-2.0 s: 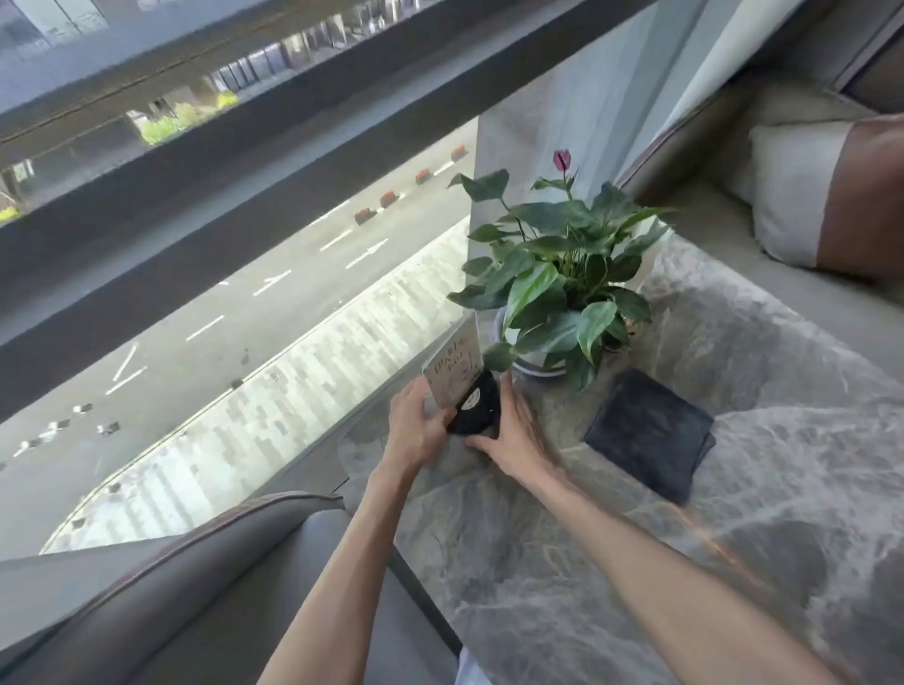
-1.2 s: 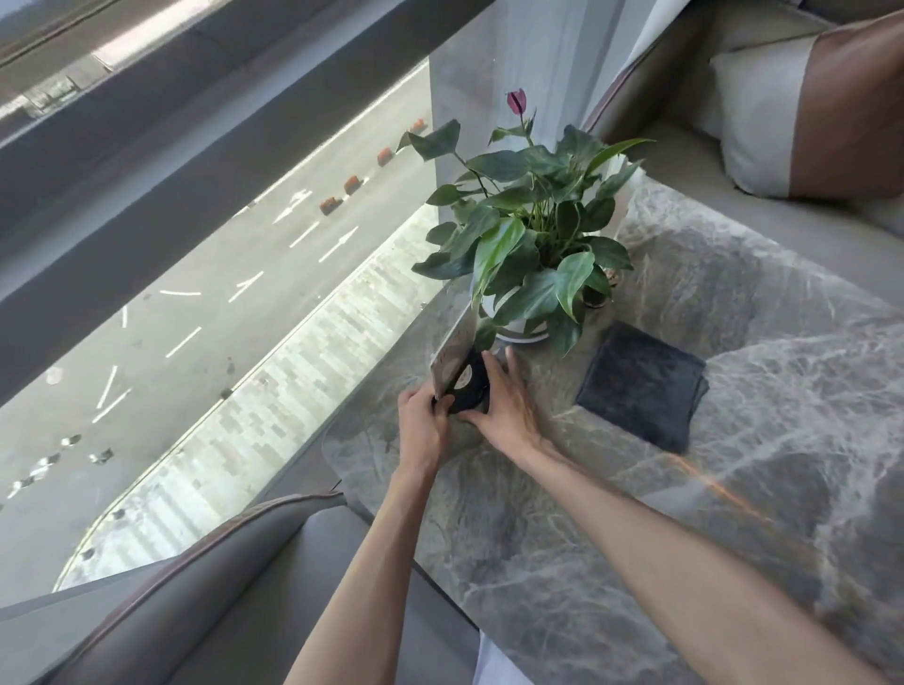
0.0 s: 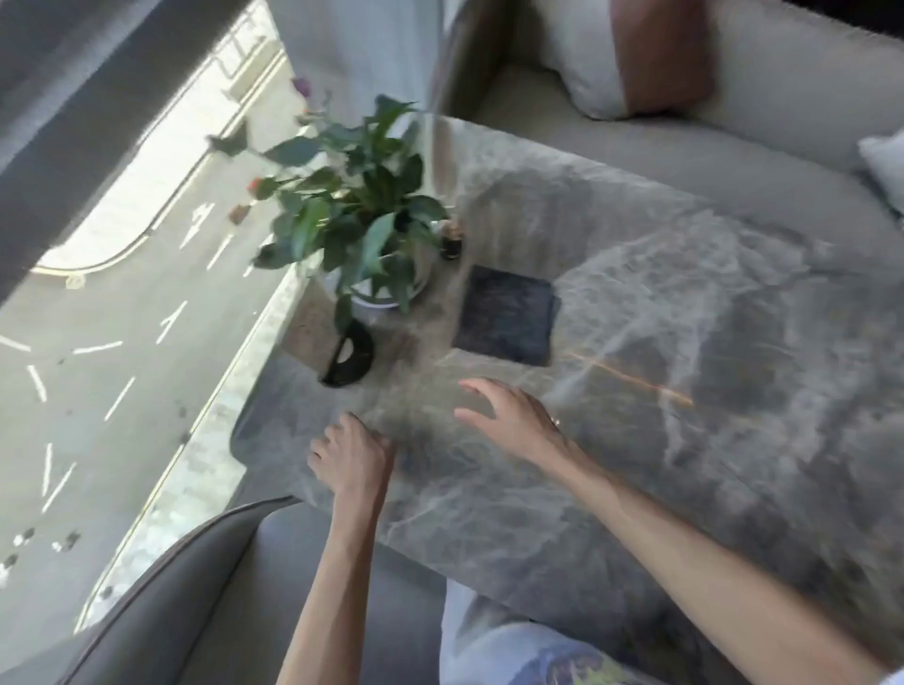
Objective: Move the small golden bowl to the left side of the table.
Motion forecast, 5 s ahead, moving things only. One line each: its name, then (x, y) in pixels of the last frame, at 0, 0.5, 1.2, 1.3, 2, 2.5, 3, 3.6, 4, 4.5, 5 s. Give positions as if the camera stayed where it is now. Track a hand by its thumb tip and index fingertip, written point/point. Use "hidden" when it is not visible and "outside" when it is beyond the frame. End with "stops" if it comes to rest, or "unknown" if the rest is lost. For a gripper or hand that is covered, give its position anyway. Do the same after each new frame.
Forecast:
small golden bowl: hidden outside outside outside outside (580, 431) (415, 432) (413, 389) stops
left hand: (370, 441)/(351, 438) (832, 484)/(818, 471) outside outside outside (556, 454)/(549, 438) (385, 455)/(386, 441) (382, 405)/(382, 390) (430, 349)/(427, 354) (464, 331)/(461, 326) (631, 389)/(621, 388)
right hand: (457, 411)/(463, 380) outside outside outside outside (635, 439)/(617, 432) (448, 431)/(439, 418) (444, 390)/(446, 376) (518, 347)/(519, 350) (539, 351)/(543, 357) (704, 419)/(704, 418)

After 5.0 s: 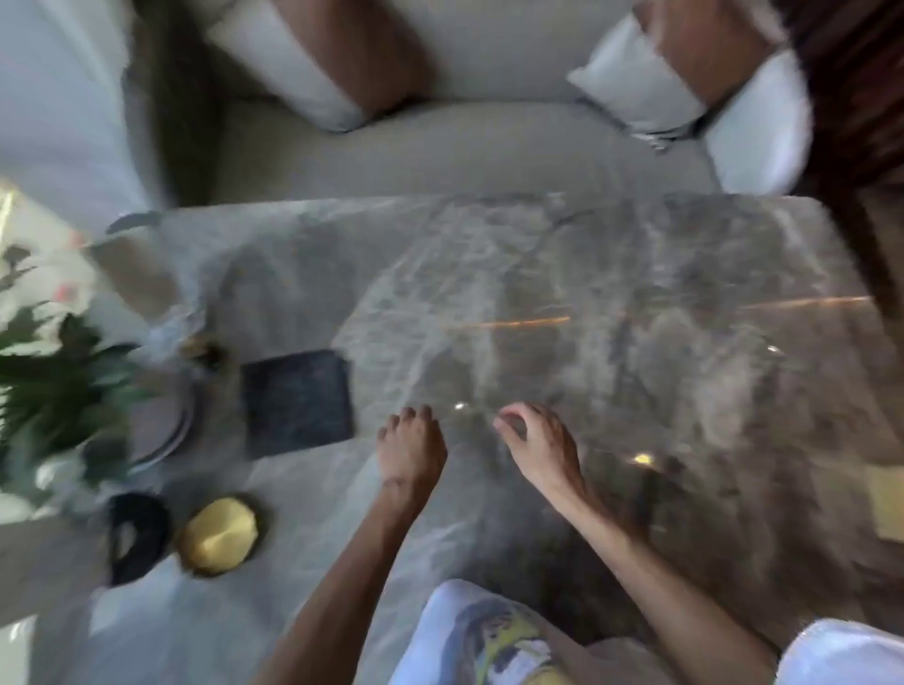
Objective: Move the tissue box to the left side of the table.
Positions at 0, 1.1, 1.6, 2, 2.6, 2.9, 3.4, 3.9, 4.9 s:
tan square tissue box: (887, 501) outside (756, 436) (533, 489) (254, 627) (186, 616) (193, 612) (192, 615) (182, 625)
left hand: (429, 425)/(426, 422) outside (845, 455)/(833, 427) (561, 531)/(533, 488) outside outside outside/(92, 683) outside/(106, 678) outside/(114, 682)
right hand: (499, 420)/(503, 415) outside (860, 449)/(825, 442) (585, 514)/(583, 475) (250, 659)/(260, 602) (170, 645)/(186, 590) (186, 629)/(198, 577) (187, 629)/(202, 574) (203, 613)/(213, 571)

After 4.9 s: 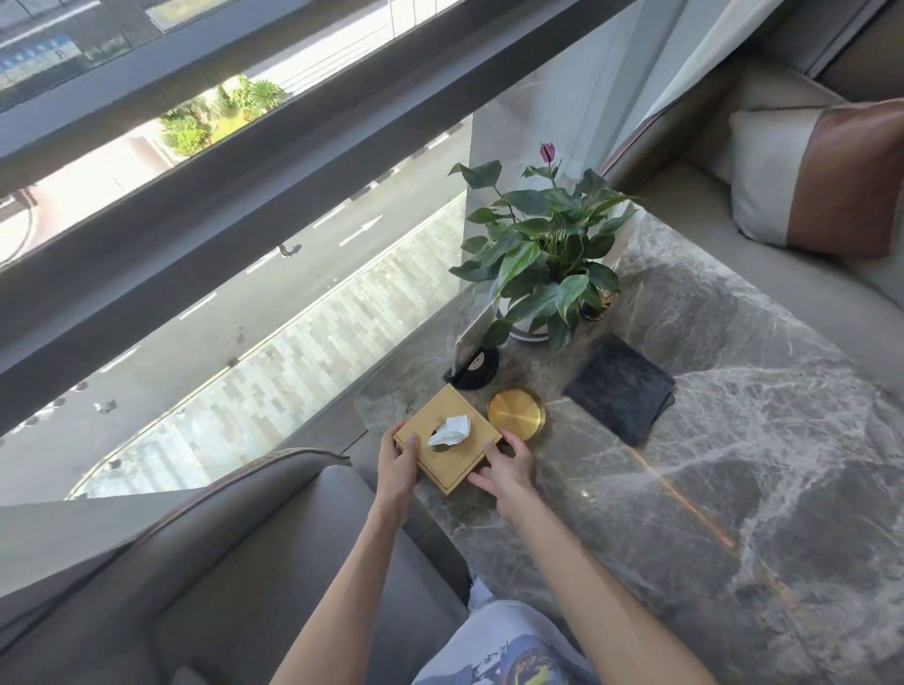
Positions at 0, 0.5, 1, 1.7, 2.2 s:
left hand: (414, 433)/(410, 429) (413, 435)/(407, 428) (411, 437)/(407, 429) (428, 471)/(417, 434) (426, 472)/(417, 435)
right hand: (485, 447)/(497, 430) (484, 447)/(495, 430) (484, 447)/(497, 431) (474, 498)/(484, 449) (474, 494)/(482, 448)

